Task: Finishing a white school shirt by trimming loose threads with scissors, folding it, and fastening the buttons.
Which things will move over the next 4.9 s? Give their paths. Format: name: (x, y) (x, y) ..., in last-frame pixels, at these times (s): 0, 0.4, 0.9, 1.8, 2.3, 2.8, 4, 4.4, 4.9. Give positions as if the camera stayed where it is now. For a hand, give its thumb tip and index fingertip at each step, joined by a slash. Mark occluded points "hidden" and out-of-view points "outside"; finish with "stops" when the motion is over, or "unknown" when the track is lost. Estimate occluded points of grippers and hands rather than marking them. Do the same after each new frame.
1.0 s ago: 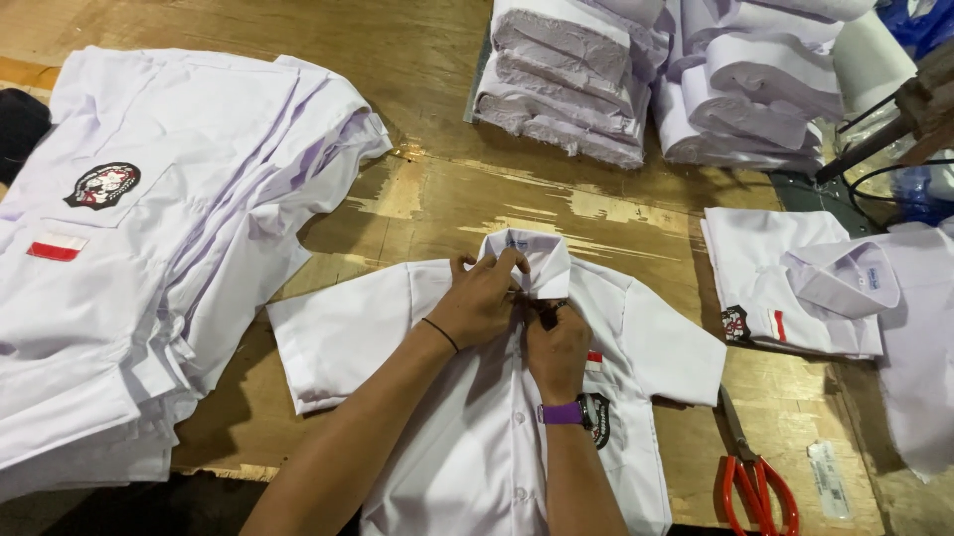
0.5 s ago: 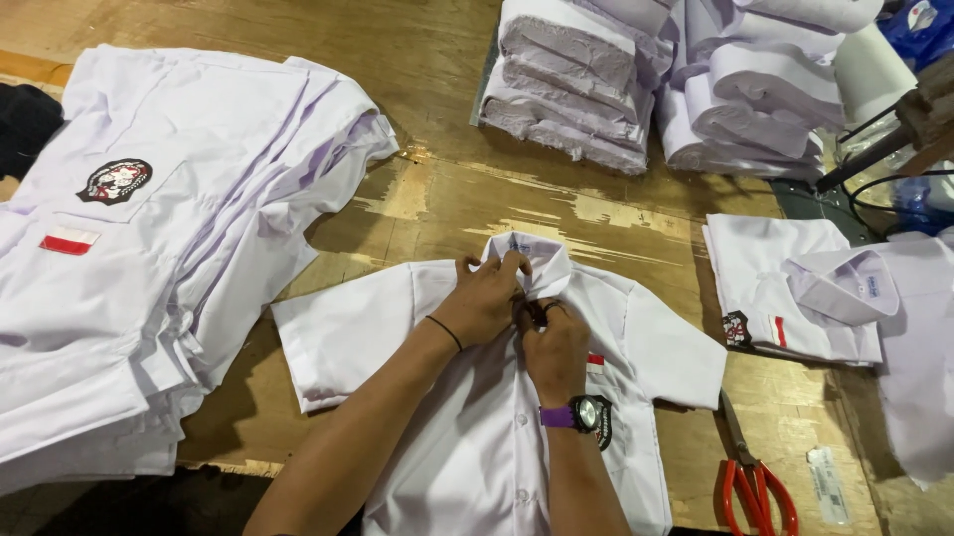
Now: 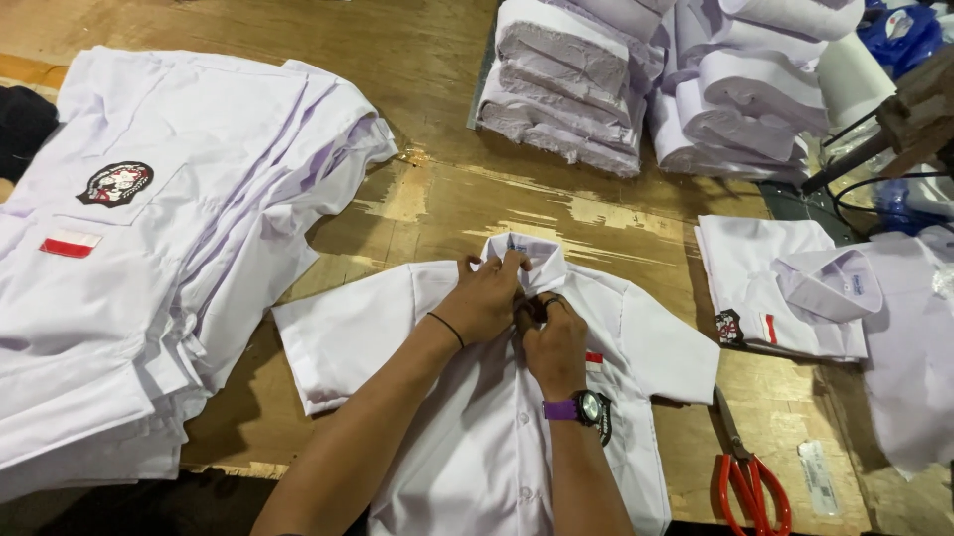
left hand: (503, 299)/(522, 272) (503, 300)/(520, 268) (509, 302)/(520, 265) (508, 294)/(525, 262) (520, 299)/(520, 308) (524, 303)/(520, 304) (517, 296)/(522, 298) stops
right hand: (534, 315)/(534, 313) (538, 313)/(528, 296) (533, 310)/(531, 303) (525, 302)/(534, 302) (532, 295)/(532, 296) (542, 304)/(528, 298) (528, 299)/(534, 298) (534, 302)/(535, 303) (527, 300)/(533, 303)

